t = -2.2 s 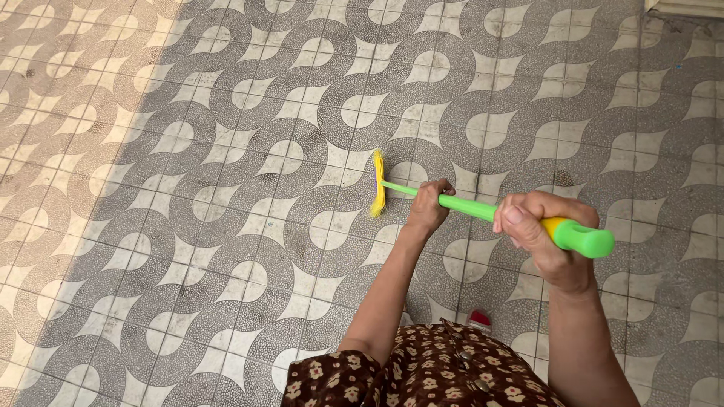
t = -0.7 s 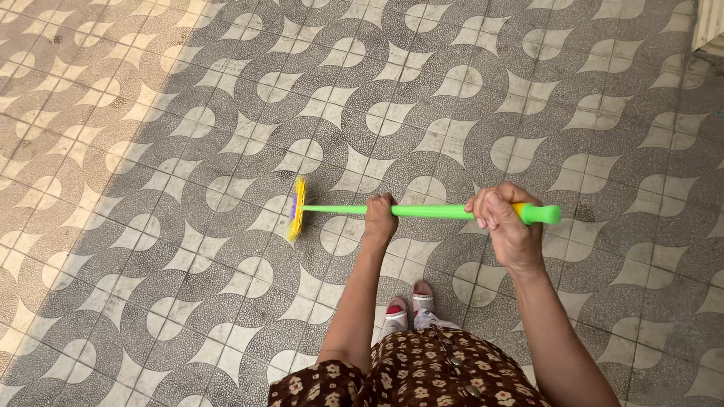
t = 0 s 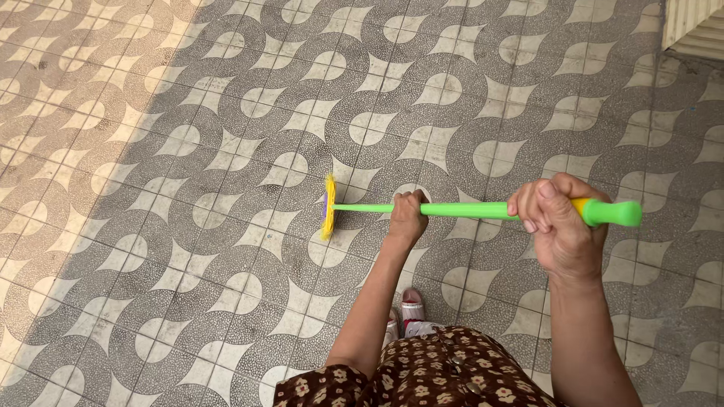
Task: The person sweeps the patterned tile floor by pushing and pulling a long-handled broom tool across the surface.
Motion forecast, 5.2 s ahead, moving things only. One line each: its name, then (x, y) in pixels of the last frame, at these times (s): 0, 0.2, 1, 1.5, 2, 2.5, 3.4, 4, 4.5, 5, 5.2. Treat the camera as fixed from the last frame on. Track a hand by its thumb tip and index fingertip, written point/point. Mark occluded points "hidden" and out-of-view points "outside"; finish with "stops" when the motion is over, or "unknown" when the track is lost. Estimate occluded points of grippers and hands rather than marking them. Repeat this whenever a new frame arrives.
green-handled broom with yellow head: (437, 209) (419, 219) (483, 208) (540, 212) (417, 180) (434, 167) (367, 158) (343, 146) (379, 150) (363, 118) (356, 124)
left hand: (421, 209)/(424, 205) (399, 219)/(403, 217) (463, 215)/(458, 207) (505, 214)/(512, 210) (400, 192)/(395, 187) (423, 181)/(429, 179) (365, 172)/(368, 171) (346, 162)/(348, 162) (383, 167)/(390, 166) (375, 144)/(374, 137) (362, 144)/(366, 140)
right hand: (546, 184)/(550, 222) (510, 187)/(515, 218) (618, 190)/(619, 224) (675, 199)/(665, 242) (502, 139)/(505, 169) (476, 127)/(478, 160) (402, 107)/(402, 135) (380, 87)/(383, 119) (389, 94)/(389, 127) (411, 58)/(411, 92) (402, 61)/(402, 88)

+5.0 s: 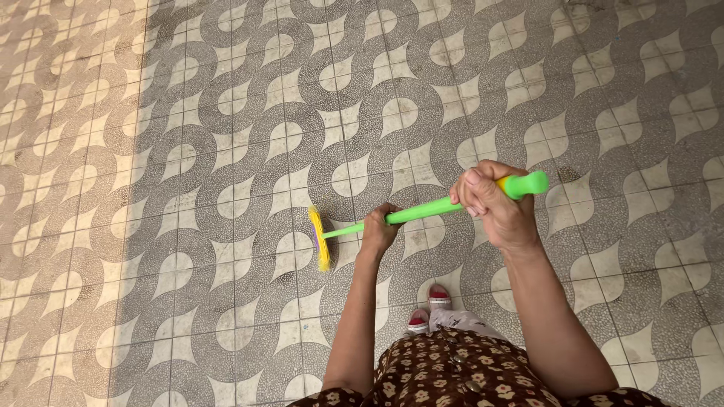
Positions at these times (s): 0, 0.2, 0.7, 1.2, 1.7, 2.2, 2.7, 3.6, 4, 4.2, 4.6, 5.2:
green-handled broom with yellow head: (403, 216) (389, 218) (465, 176) (367, 191) (374, 162) (324, 149) (341, 151) (329, 135) (356, 81) (334, 88) (324, 96) (262, 78)
left hand: (404, 220)/(399, 214) (384, 221)/(386, 216) (451, 186)/(461, 178) (361, 203)/(364, 197) (385, 177)/(388, 172) (340, 165)/(341, 159) (358, 165)/(363, 161) (336, 153)/(342, 149) (370, 110)/(378, 105) (344, 117)/(349, 115) (334, 122)/(338, 120) (287, 108)/(292, 105)
right hand: (472, 172)/(485, 202) (445, 166)/(456, 190) (518, 136)/(532, 172) (411, 137)/(422, 161) (383, 113)/(395, 143) (346, 97)/(357, 125) (340, 101)/(349, 128) (329, 78)/(340, 100) (355, 7)/(366, 40) (346, 7)/(356, 36) (322, 21)/(334, 43) outside/(254, 26)

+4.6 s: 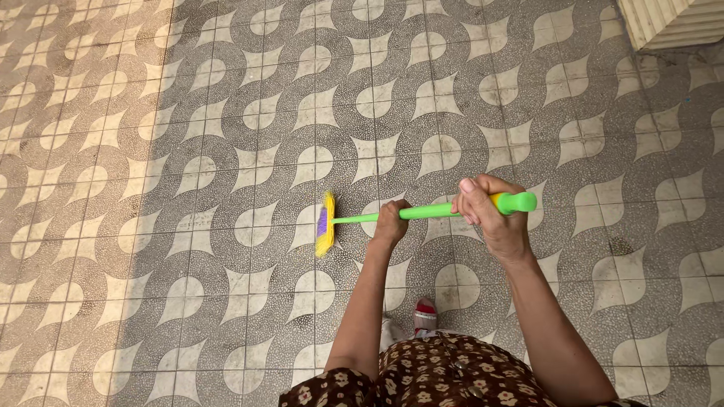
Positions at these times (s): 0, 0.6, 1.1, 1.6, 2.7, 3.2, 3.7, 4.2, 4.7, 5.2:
green-handled broom with yellow head: (415, 213) (350, 195) (326, 187) (294, 169) (351, 99) (371, 80) (317, 50) (334, 32) (315, 36) (335, 12)
left hand: (403, 212)/(408, 209) (357, 201)/(363, 198) (347, 196)/(352, 194) (319, 179)/(326, 177) (362, 124)/(367, 122) (384, 112)/(392, 107) (332, 85)/(335, 83) (357, 73)/(365, 70) (333, 75)/(337, 76) (360, 57)/(367, 54)
right hand: (467, 186)/(478, 215) (374, 159)/(384, 193) (305, 155)/(315, 186) (281, 128)/(294, 162) (370, 15)/(378, 49) (368, 5)/(375, 35) outside outside outside outside

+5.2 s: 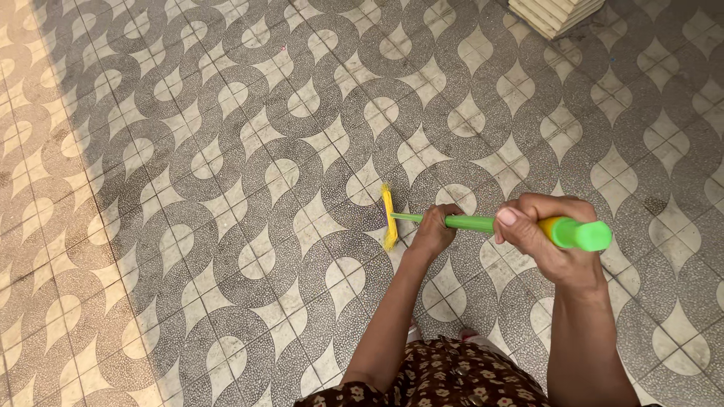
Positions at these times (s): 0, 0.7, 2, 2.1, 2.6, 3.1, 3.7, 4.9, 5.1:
green-handled broom with yellow head: (462, 222) (432, 187) (519, 81) (514, 79) (472, 90) (480, 38) (482, 42) (553, 34) (586, 10)
left hand: (455, 223)/(464, 217) (420, 196)/(426, 193) (498, 106)/(502, 101) (494, 107)/(495, 103) (452, 122)/(454, 117) (466, 75)/(472, 70) (464, 81)/(468, 78) (518, 76)/(520, 73) (556, 50)/(555, 50)
right hand: (508, 213)/(532, 249) (485, 141)/(502, 169) (586, 29)/(615, 50) (596, 18)/(619, 41) (532, 9)/(548, 32) outside outside outside outside

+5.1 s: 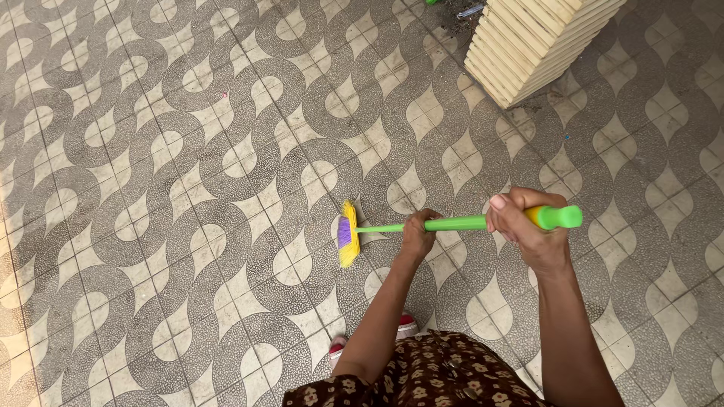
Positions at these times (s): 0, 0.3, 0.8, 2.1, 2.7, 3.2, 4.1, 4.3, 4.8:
green-handled broom with yellow head: (441, 224) (460, 218) (392, 258) (477, 263) (459, 274) (469, 281) (479, 335) (450, 351) (509, 381)
left hand: (438, 221)/(438, 219) (460, 218)/(464, 211) (395, 255)/(391, 246) (467, 254)/(468, 238) (436, 265)/(432, 255) (442, 273)/(444, 267) (449, 310)/(448, 304) (428, 326)/(424, 321) (489, 333)/(494, 328)
right hand: (498, 198)/(520, 230) (488, 236)/(520, 255) (476, 234)/(486, 262) (530, 269)/(549, 299) (565, 268)/(579, 289) (550, 263)/(574, 285) (616, 348)/(637, 369) (544, 357)/(570, 379) outside

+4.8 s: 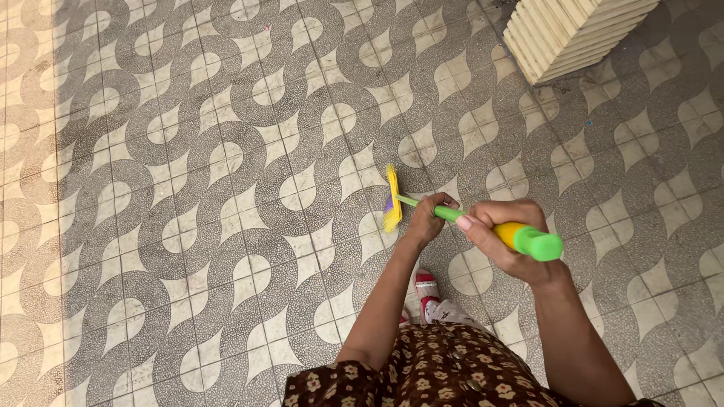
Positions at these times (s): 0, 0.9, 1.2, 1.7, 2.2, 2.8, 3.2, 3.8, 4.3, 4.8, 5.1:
green-handled broom with yellow head: (448, 214) (446, 256) (521, 258) (466, 281) (525, 293) (475, 338) (460, 352) outside outside outside outside
left hand: (449, 210)/(454, 205) (429, 249)/(434, 247) (490, 246)/(500, 240) (440, 268)/(439, 262) (490, 276)/(498, 269) (445, 308)/(443, 301) (436, 316)/(435, 311) (480, 354)/(478, 349) (477, 361)/(482, 358) (566, 397)/(571, 392) (501, 406)/(497, 399)
right hand: (467, 221)/(491, 242) (512, 245)/(529, 275) (598, 281)/(615, 312) (575, 274)/(591, 298) (629, 310)/(654, 343) (622, 371)/(638, 389) (574, 397)/outside outside outside outside outside

